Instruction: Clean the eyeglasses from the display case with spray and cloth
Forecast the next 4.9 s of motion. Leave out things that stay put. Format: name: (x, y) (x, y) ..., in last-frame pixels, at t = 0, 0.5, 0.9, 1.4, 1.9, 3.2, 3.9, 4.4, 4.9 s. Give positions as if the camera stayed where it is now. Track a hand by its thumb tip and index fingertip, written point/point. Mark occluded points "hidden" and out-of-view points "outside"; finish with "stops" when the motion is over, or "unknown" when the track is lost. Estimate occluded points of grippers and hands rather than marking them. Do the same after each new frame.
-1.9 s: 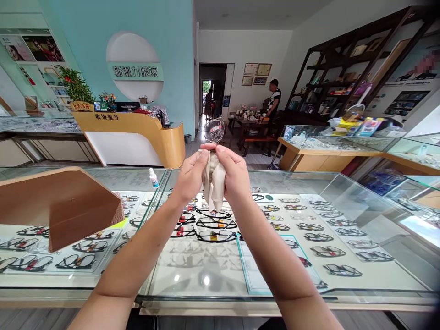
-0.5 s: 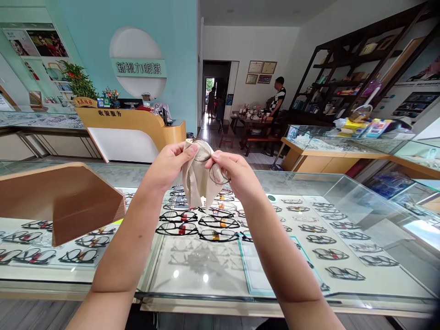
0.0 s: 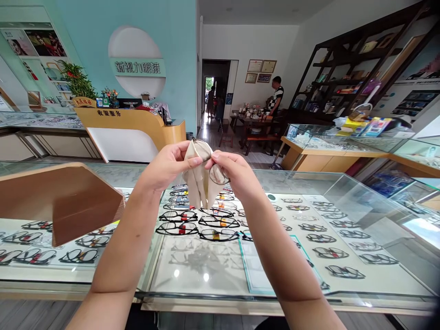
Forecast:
left hand: (208, 160)/(206, 156) (217, 156)/(207, 148) (216, 154)/(206, 156) (211, 143)/(202, 155) (206, 153)/(204, 154) (214, 147)/(204, 152) (212, 148)/(203, 153) (216, 158)/(208, 150) (214, 141)/(207, 152)

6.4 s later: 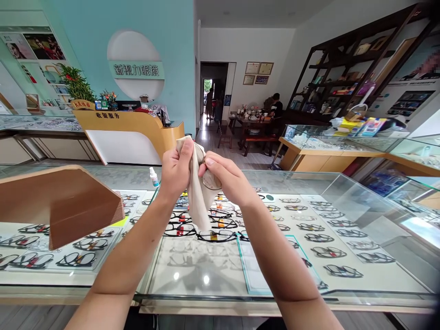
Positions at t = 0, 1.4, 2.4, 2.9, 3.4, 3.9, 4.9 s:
thin metal round eyeglasses: (205, 163) (213, 155) (232, 143) (240, 140) (237, 142) (230, 159) (202, 131)
beige cleaning cloth: (196, 183) hidden (210, 161) (222, 166) (188, 175) (179, 154) (155, 154)
right hand: (204, 156)/(202, 178) (201, 162)/(204, 171) (235, 143)/(226, 151) (243, 140)/(232, 144) (245, 139)/(231, 149) (235, 157)/(226, 173) (233, 153)/(242, 127)

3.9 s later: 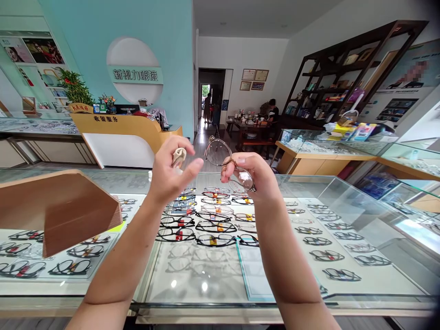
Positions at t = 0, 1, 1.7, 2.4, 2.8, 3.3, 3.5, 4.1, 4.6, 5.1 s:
thin metal round eyeglasses: (230, 163) (202, 137) (206, 136) (211, 136) (208, 136) stops
beige cleaning cloth: (179, 159) (157, 159) (164, 159) (169, 160) stops
left hand: (205, 158)/(194, 158) (196, 156)/(163, 124) (196, 150)/(172, 126) (197, 148)/(179, 131) (197, 149)/(177, 131) (199, 150)/(175, 131) (199, 151)/(176, 131) stops
right hand: (234, 161)/(226, 177) (232, 157)/(240, 133) (228, 150)/(241, 127) (232, 147)/(241, 130) (229, 148)/(235, 133) (227, 151)/(231, 138) (227, 151)/(230, 139) (227, 151)/(230, 141) stops

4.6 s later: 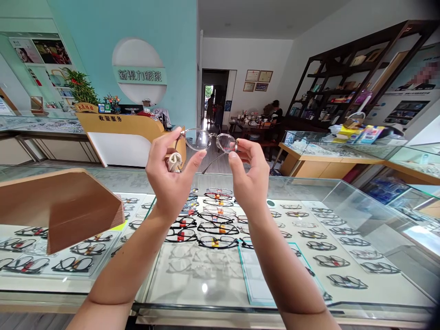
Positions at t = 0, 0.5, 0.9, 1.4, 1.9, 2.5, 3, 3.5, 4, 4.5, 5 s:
left hand: (205, 152)/(183, 131) (206, 152)/(184, 131) (196, 147)/(178, 127) (196, 147)/(183, 130) (197, 148)/(184, 132) (201, 150)/(184, 132) (202, 150)/(183, 133) (205, 153)/(184, 134) (205, 153)/(184, 133) (199, 151)/(180, 127) (199, 150)/(172, 126)
right hand: (230, 153)/(234, 144) (230, 153)/(235, 144) (228, 152)/(237, 138) (234, 152)/(242, 132) (236, 151)/(242, 132) (236, 151)/(243, 134) (235, 151)/(241, 135) (233, 152)/(240, 136) (233, 152)/(241, 134) (233, 158)/(245, 125) (234, 159)/(240, 127)

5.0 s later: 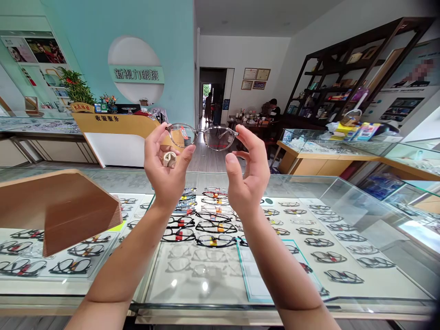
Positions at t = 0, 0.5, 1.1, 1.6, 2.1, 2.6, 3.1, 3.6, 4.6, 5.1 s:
thin metal round eyeglasses: (200, 137) (203, 139) (206, 142) (212, 144) (213, 145) (211, 145) (211, 146) (215, 167) (209, 152) (246, 191)
beige cleaning cloth: (169, 160) (170, 163) (172, 163) (178, 165) (177, 163) (171, 165) (172, 165) (179, 167) (187, 167) (237, 193)
left hand: (194, 149)/(167, 125) (199, 152)/(169, 126) (200, 156)/(172, 127) (206, 158)/(179, 130) (207, 155)/(182, 132) (207, 157)/(178, 137) (205, 153)/(178, 138) (213, 171)/(204, 135) (216, 158)/(208, 165) (248, 195)/(243, 200)
right hand: (230, 157)/(236, 125) (244, 144)/(235, 130) (245, 142)/(234, 137) (251, 140)/(238, 138) (250, 138)/(238, 139) (247, 140)/(238, 145) (246, 143)/(239, 150) (219, 163)/(218, 171) (226, 163)/(225, 173) (297, 184)/(307, 195)

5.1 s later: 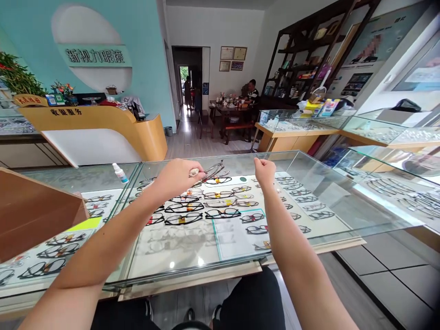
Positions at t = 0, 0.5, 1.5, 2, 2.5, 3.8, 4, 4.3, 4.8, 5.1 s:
beige cleaning cloth: (195, 172) (215, 182) (217, 184) (216, 176) (175, 182) (150, 200) (148, 198) (147, 195) (153, 197) (147, 198)
black eyeglasses with yellow tag: (217, 181) (217, 181) (217, 181) (216, 180) (201, 155) (172, 182) (170, 180) (169, 180) (172, 183) (166, 180)
left hand: (203, 173)/(201, 177) (216, 184)/(214, 183) (219, 186)/(215, 184) (216, 178)/(216, 177) (203, 155)/(198, 158) (163, 186)/(165, 185) (163, 184)/(163, 183) (162, 183)/(162, 183) (166, 187)/(166, 188) (159, 182)/(159, 182)
right hand: (257, 159)/(263, 167) (254, 162)/(260, 169) (253, 162)/(260, 169) (251, 161)/(259, 169) (248, 163)/(254, 172) (164, 187)/(173, 194) (168, 184)/(174, 190) (188, 169)/(190, 169) (175, 184)/(183, 165) (185, 189)/(180, 167)

